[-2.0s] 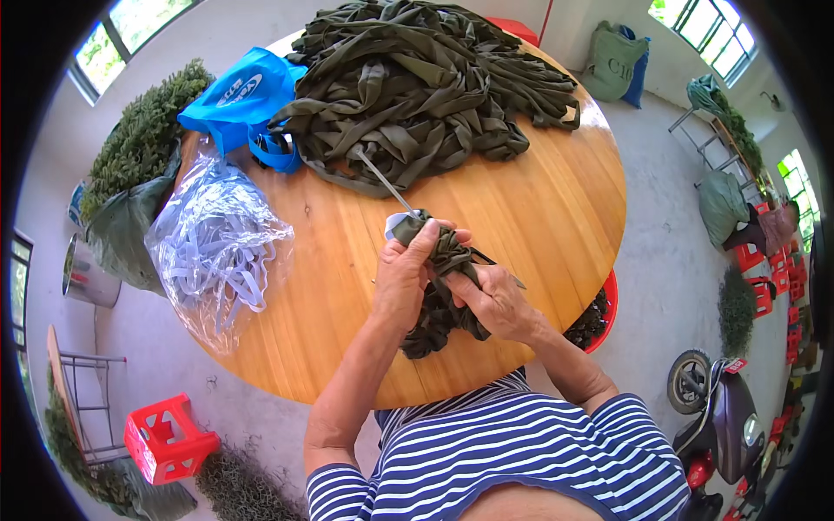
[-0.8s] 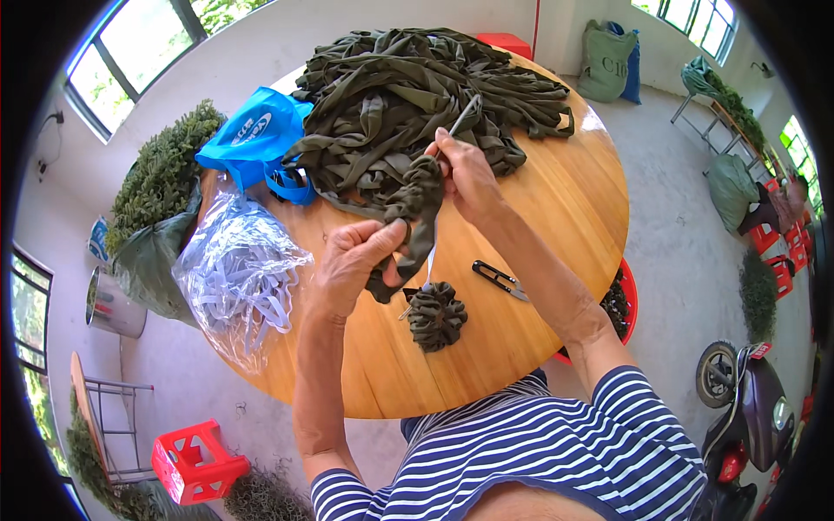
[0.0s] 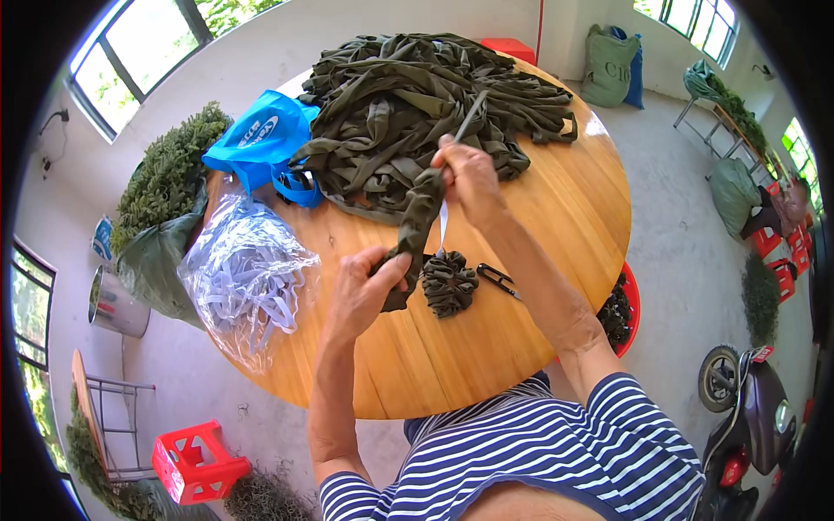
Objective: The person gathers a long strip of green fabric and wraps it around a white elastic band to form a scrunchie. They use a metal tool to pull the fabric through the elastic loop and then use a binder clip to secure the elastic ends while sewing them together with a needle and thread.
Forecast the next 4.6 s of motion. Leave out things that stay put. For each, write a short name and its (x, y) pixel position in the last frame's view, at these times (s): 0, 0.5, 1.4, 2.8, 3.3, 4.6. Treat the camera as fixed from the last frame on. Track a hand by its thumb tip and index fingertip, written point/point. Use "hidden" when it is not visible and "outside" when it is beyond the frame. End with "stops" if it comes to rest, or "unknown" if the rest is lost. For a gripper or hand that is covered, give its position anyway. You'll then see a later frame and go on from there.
green fabric tube (scrunchie): (416, 232) (414, 255) (423, 209) (467, 166) (459, 176) (443, 220)
thin metal threading rod: (467, 122) (471, 152) (526, 170) stops
white elastic band: (443, 224) (423, 211) (435, 242) (445, 231) (431, 242) hidden
left hand: (406, 260)/(405, 276) (410, 268)/(405, 285) (431, 197)/(413, 130) (462, 176)/(454, 174) (461, 192)/(450, 190) (437, 236)/(438, 229)
right hand: (447, 135)/(436, 164) (474, 128)/(465, 153) (440, 196)/(422, 164) (479, 154)/(464, 127) (461, 177)/(457, 136) (450, 189)/(437, 143)

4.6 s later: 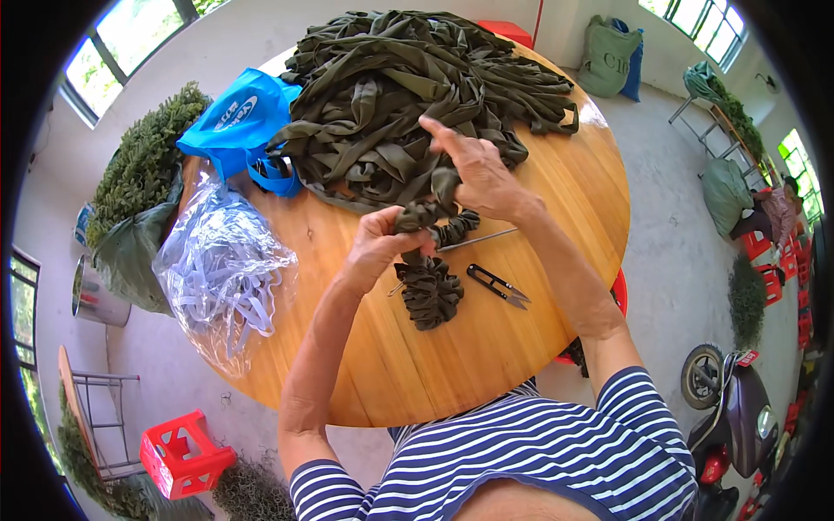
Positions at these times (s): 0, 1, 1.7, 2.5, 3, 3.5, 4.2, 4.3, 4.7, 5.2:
green fabric tube (scrunchie): (434, 215) (387, 259) (379, 271) (373, 298) (338, 334) (353, 295) (361, 273) (359, 261) (369, 264) (375, 290)
thin metal threading rod: (480, 240) (480, 240) (480, 240) (484, 235) (532, 203) (491, 200) stops
white elastic band: hidden hidden hidden (406, 276) (424, 265) (409, 243) hidden hidden hidden hidden
bunched green scrunchie: (431, 293) (431, 293) (431, 293) (431, 293) (366, 288) (373, 267) stops
left hand: (426, 234)/(428, 225) (379, 246)/(386, 213) (373, 271)/(373, 259) (376, 305)/(373, 298) (345, 320)/(341, 328) (377, 255)/(369, 269) (344, 290)/(327, 237) (352, 275)/(331, 214) (360, 307)/(363, 290) (399, 270)/(397, 248)
right hand: (443, 179)/(430, 128) (388, 241)/(379, 220) (416, 241)/(404, 206) (435, 268)/(432, 259) (506, 213)/(507, 215) (412, 259)/(380, 220) (399, 244)/(387, 219) (387, 244)/(360, 204) (385, 219)/(376, 202) (426, 263)/(429, 255)

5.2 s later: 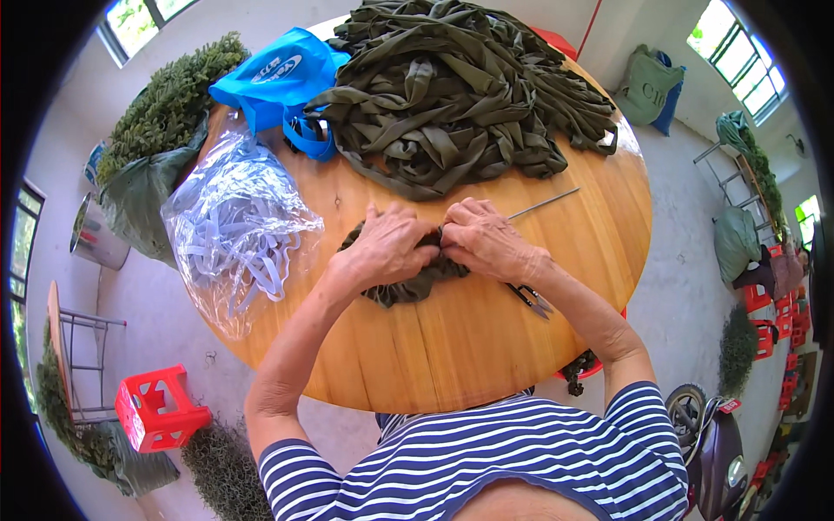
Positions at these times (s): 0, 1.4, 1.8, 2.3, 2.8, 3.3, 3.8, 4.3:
green fabric tube (scrunchie): (397, 271) (399, 292) (377, 279) (447, 236) stops
long green fabric tube: hidden hidden hidden (403, 88) (398, 53) (456, 151) (453, 151) (455, 169)
thin metal threading rod: (537, 206) (560, 213) (545, 227) (541, 234) (556, 230) (565, 227) (528, 178) (524, 188)
white elastic band: hidden (450, 261) (439, 268) (445, 274) (504, 291) (517, 281) (527, 269) (521, 277)
bunched green scrunchie: (447, 264) (420, 268) (474, 288) stops
left hand: (423, 255)/(423, 232) (397, 322)/(393, 311) (359, 286)/(359, 242) (414, 97)/(402, 96) outside (366, 73)/(368, 74) (357, 83)/(364, 84) (494, 199)/(492, 211)
right hand: (451, 253)/(455, 245) (487, 228)/(494, 229) (540, 214)/(559, 217) (545, 221)/(558, 204) (560, 225)/(570, 203) (554, 202)/(546, 188) (517, 191)/(523, 203) (513, 184)/(514, 201)

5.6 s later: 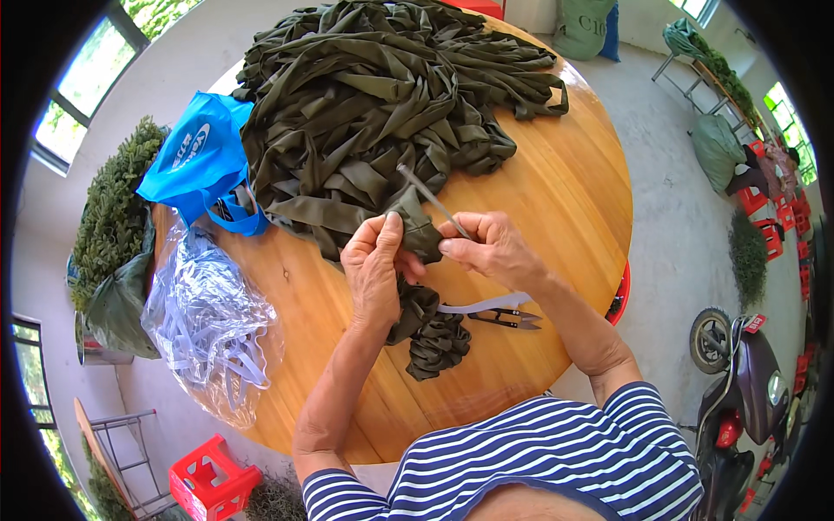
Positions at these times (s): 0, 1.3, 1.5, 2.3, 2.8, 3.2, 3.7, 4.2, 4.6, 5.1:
thin metal threading rod: (450, 218) (481, 205) (482, 206) (449, 222) (471, 215) (443, 216) (435, 236) (434, 244) (434, 250) hidden
left hand: (391, 213)/(404, 226) (428, 233)/(431, 232) (436, 235)/(439, 234) (381, 212)/(389, 219) (429, 240)/(396, 187) (409, 234)/(365, 179) (411, 235)/(378, 187) (446, 268)/(434, 209) (363, 200)/(374, 211) (369, 198)/(381, 187)
right hand: (441, 247)/(440, 239) (448, 223)/(453, 217) (454, 224)/(455, 225) (432, 255)/(445, 248) (444, 234)/(448, 233) (445, 236)/(439, 238) (447, 242)/(432, 212) (445, 240)/(427, 211) (446, 259)/(428, 219) (458, 242)/(432, 220)

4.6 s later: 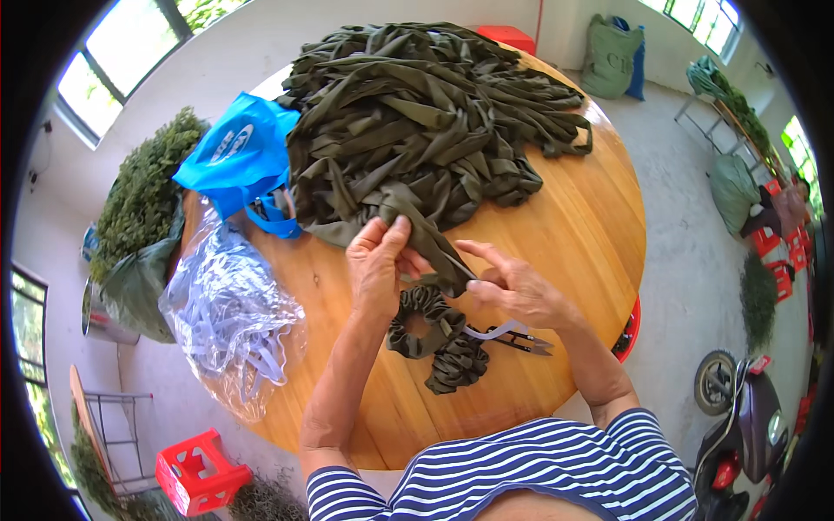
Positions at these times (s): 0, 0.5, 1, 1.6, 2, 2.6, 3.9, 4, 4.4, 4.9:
long green fabric tube: (420, 234) (425, 233) (432, 242) (434, 239) (429, 241) (436, 245) (362, 236) (374, 226) (442, 238) (458, 259)
white elastic band: (495, 331) (498, 319) (503, 313) (512, 308) (506, 311) (501, 313) (474, 304) hidden hidden hidden
left hand: (404, 217)/(412, 228) (410, 216)/(420, 208) (401, 215)/(417, 210) (397, 208)/(421, 210) (457, 241)/(467, 255) (455, 241)/(464, 260) (277, 196)/(294, 190) (328, 193)/(346, 192) (437, 228)/(448, 245) (453, 249)/(452, 281)
right hand: (474, 280)/(460, 242) (486, 266)/(463, 243) (479, 261)/(468, 248) (485, 251)/(470, 249) (476, 262)/(469, 240) (468, 276)/(470, 229) (483, 273)/(470, 267) (501, 227)/(502, 197) (474, 270)/(465, 231) (489, 276)/(468, 246)

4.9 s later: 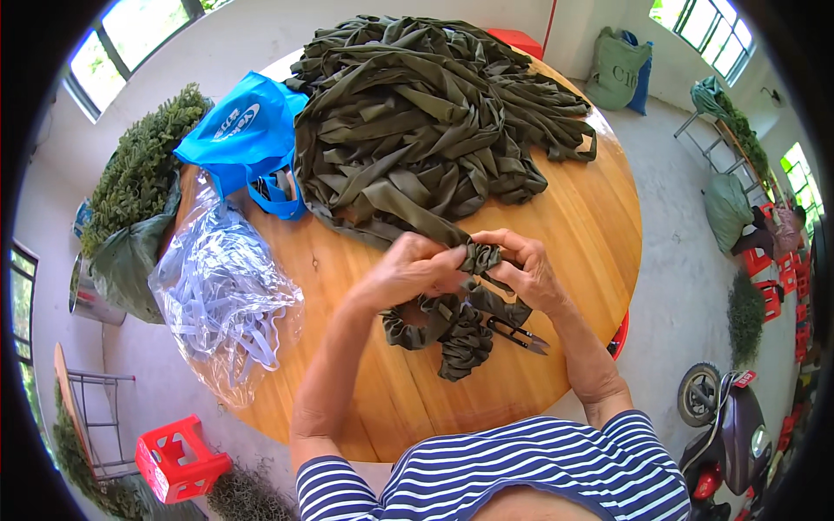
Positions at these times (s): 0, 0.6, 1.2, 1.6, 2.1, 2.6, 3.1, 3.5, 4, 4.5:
long green fabric tube: (463, 250) (457, 276) (460, 302) (440, 311) (436, 308) (450, 310) (450, 325) (444, 319) (447, 323) (428, 332)
left hand: (459, 239)/(455, 272) (364, 228)/(401, 222) (445, 310)/(457, 302) (378, 277)/(390, 278) (404, 282)/(415, 286) (395, 263)/(364, 264) (382, 280)/(393, 273) (458, 325)/(454, 309) (447, 312)/(464, 311) (368, 282)/(395, 284)
right hand: (492, 269)/(473, 239) (508, 301)/(489, 269) (488, 340)/(477, 304) (491, 371)/(486, 340) (462, 352)/(453, 308) (492, 360)/(470, 334) (490, 367)/(476, 338) (478, 366)/(470, 331) (469, 360)/(463, 327) (479, 388)/(477, 363)

